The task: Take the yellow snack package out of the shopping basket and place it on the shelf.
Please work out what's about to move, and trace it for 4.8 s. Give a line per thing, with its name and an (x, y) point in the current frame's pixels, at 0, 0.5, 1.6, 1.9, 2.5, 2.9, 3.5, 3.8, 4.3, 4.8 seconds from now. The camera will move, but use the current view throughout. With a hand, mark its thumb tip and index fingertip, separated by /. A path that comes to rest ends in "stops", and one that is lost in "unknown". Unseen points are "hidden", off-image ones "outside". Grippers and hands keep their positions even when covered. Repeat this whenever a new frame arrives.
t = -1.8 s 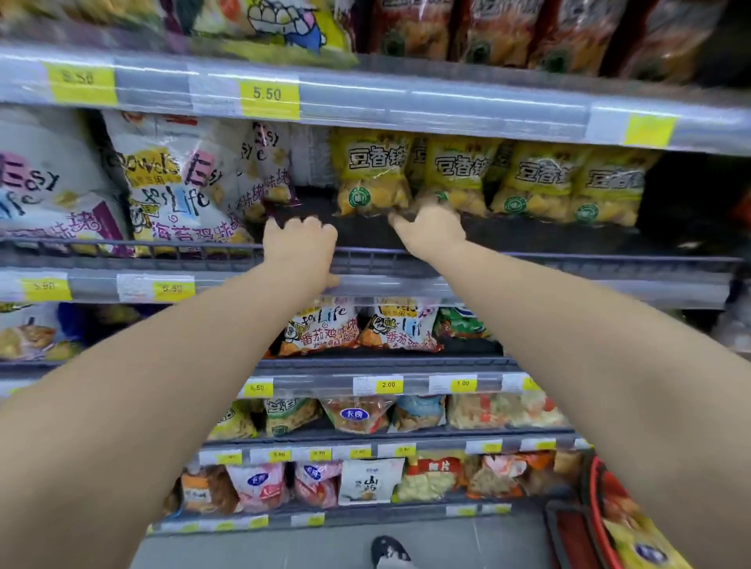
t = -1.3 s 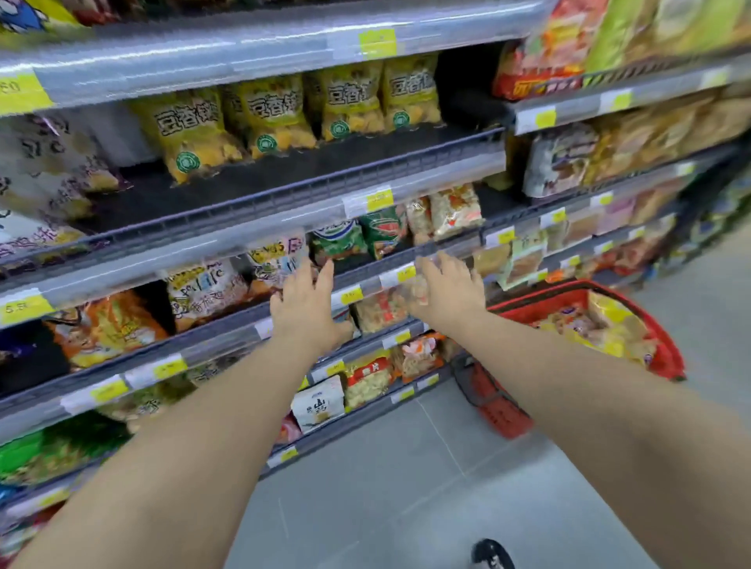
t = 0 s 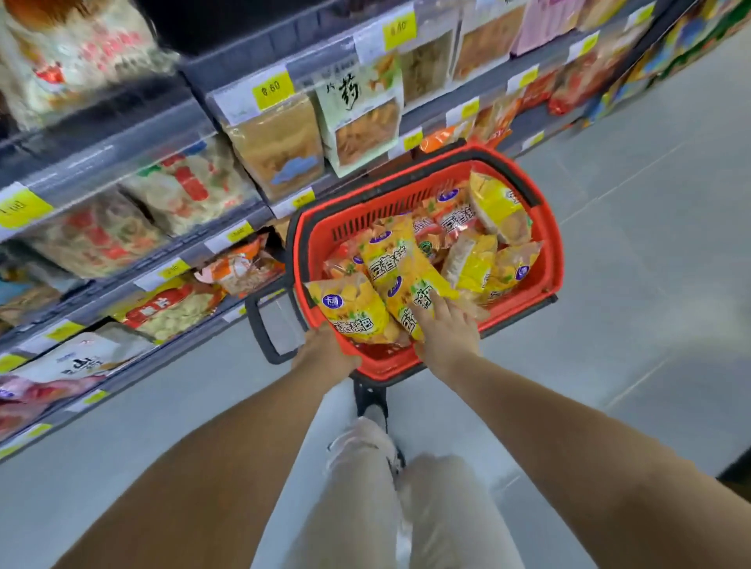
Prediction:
yellow snack package: (420, 299) (435, 296) (413, 115) outside hidden hidden hidden hidden hidden hidden
yellow snack package: (352, 312) (355, 305) (161, 185) outside hidden hidden hidden hidden hidden hidden
left hand: (359, 356)/(331, 329) (377, 311)/(334, 317) (190, 187)/(62, 188) outside unknown
right hand: (411, 333)/(411, 293) (432, 324)/(448, 267) (420, 161)/(438, 59) (107, 69)/outside unknown

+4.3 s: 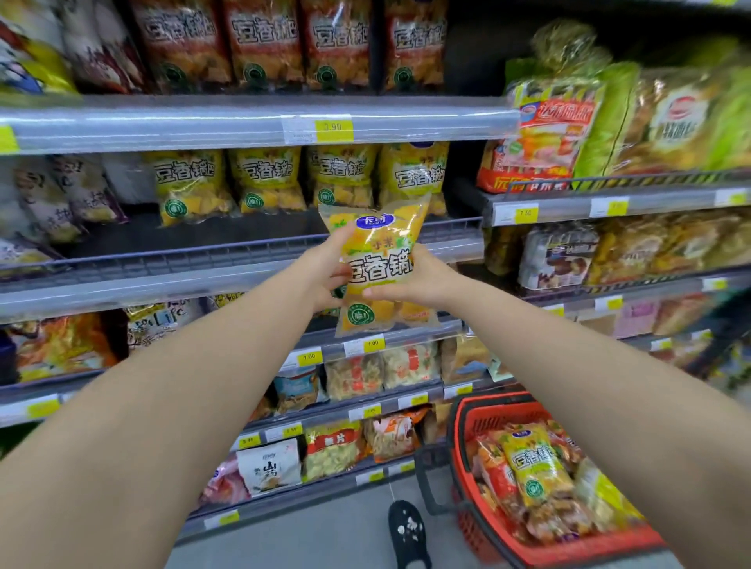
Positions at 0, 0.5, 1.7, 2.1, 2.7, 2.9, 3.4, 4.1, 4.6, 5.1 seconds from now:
yellow snack package: (379, 266) (370, 229) (351, 184) stops
yellow snack package: (601, 490) (601, 490) (601, 490) (601, 490) (601, 490) (601, 490) (601, 490) (584, 473) (570, 474) (584, 371)
yellow snack package: (534, 463) (534, 463) (534, 463) (534, 463) (534, 463) (534, 463) (534, 463) (524, 454) (519, 454) (517, 375)
left hand: (365, 223)/(364, 251) (311, 252)/(292, 220) (281, 276)/(277, 223) (410, 347)/(407, 294) (540, 465)/(506, 424) (568, 490)/(529, 453) (573, 460)/(541, 430) (548, 458)/(501, 441) (543, 456)/(491, 443) (547, 375)/(492, 368)
right hand: (366, 294)/(371, 259) (365, 235)/(409, 207) (347, 200)/(392, 182) (447, 335)/(475, 296) (611, 483)/(631, 445) (650, 508)/(662, 474) (635, 488)/(646, 465) (594, 479)/(585, 452) (566, 466)/(587, 467) (582, 364)/(586, 353)

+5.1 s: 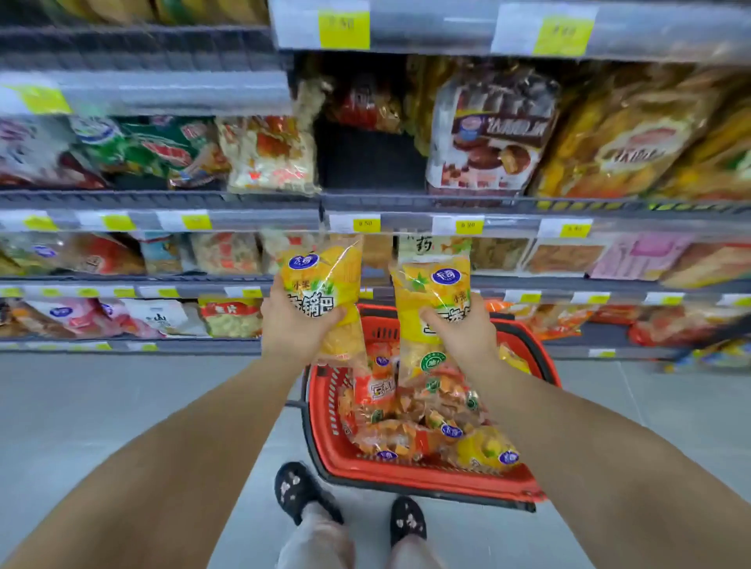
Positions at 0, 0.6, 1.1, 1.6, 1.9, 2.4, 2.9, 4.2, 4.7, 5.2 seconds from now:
yellow snack package: (433, 314) (117, 147) outside outside outside outside outside outside stops
yellow snack package: (323, 299) outside outside outside outside outside outside outside outside outside
left hand: (348, 309)/(299, 283) outside outside outside outside outside outside outside outside outside
right hand: (421, 307)/(461, 292) (74, 131)/(170, 112) outside outside outside outside outside outside outside outside

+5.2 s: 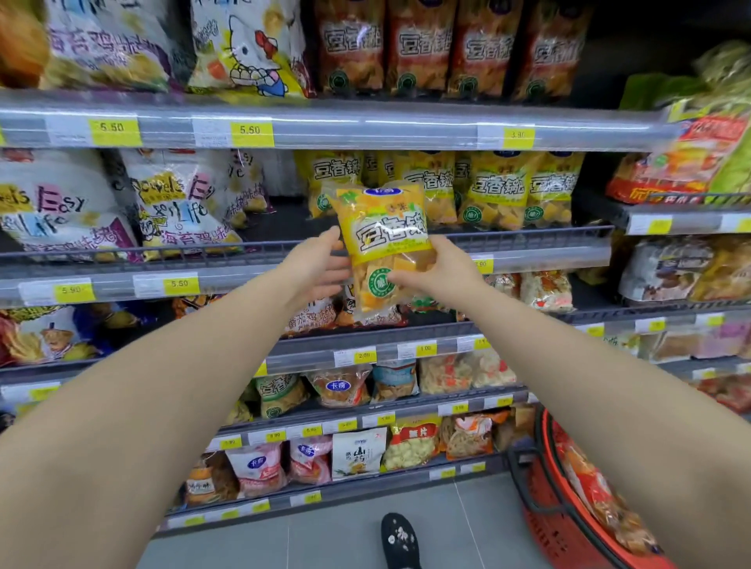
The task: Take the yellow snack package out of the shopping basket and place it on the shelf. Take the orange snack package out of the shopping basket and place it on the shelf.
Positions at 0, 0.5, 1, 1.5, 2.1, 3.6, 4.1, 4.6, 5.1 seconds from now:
yellow snack package: (385, 241) (356, 186) (351, 191) (355, 186) stops
yellow snack package: hidden hidden hidden (716, 450) (716, 450) (716, 450) (715, 449) (698, 443) (693, 446)
yellow snack package: hidden hidden hidden hidden (737, 515) (737, 515) (734, 510) (659, 455) (613, 436)
left hand: (342, 228)/(350, 246) (309, 252)/(302, 238) (306, 246)/(303, 234) (417, 327)/(406, 288) (638, 492)/(609, 449) outside/(715, 455) (727, 508)/(706, 484) (648, 451)/(634, 436) (649, 442)/(606, 448)
right hand: (385, 272)/(416, 241) (350, 204)/(383, 186) (345, 217)/(386, 199) (475, 328)/(497, 292) (719, 527)/(740, 486) outside (748, 471)/(744, 465) (720, 463)/(714, 459) (693, 451)/(710, 454)

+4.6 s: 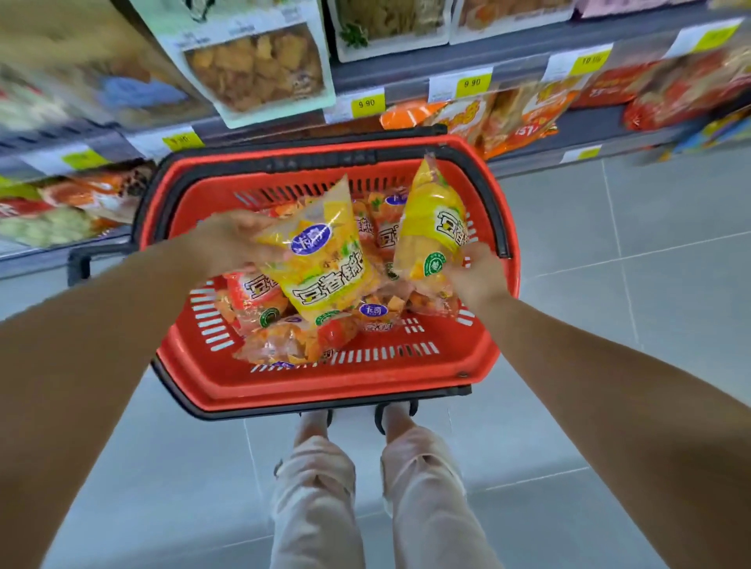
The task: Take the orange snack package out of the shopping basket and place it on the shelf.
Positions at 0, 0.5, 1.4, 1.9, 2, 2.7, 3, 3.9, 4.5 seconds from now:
yellow snack package: (432, 229) (422, 231) (131, 182) hidden hidden hidden hidden hidden hidden
yellow snack package: (323, 260) (290, 218) outside hidden hidden hidden hidden hidden hidden
left hand: (293, 258)/(285, 231) (339, 230)/(278, 235) outside/(45, 200) unknown
right hand: (441, 264)/(456, 249) (412, 243)/(463, 238) (81, 266)/(306, 139) unknown

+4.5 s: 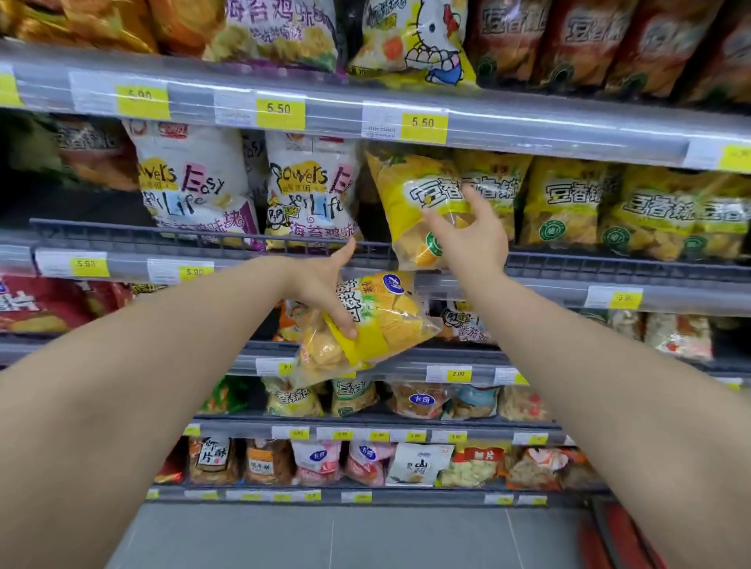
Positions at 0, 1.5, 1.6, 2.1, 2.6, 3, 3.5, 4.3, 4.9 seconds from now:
yellow snack package: (493, 188) (493, 188) (493, 188) (493, 188) (493, 188) (493, 188) (493, 188) (500, 192) (509, 203)
yellow snack package: (422, 205) (399, 180) (397, 181) (411, 192) stops
yellow snack package: (361, 325) (346, 317) (349, 321) (400, 321) (471, 322) (448, 246) (410, 187) (424, 191) (421, 192)
left hand: (359, 338)/(356, 238) (340, 331)/(353, 235) (344, 334)/(353, 236) (422, 331)/(376, 309) (491, 278)/(452, 301) (382, 243)/(396, 251) (362, 262)/(358, 246) (436, 238)/(456, 201) (428, 233)/(447, 199)
right hand: (428, 203)/(465, 184) (371, 206)/(405, 194) (379, 210)/(406, 199) (489, 263)/(490, 298) (460, 357)/(472, 324) (453, 266)/(486, 248) (424, 206)/(441, 200) (468, 208)/(523, 206) (509, 224)/(529, 211)

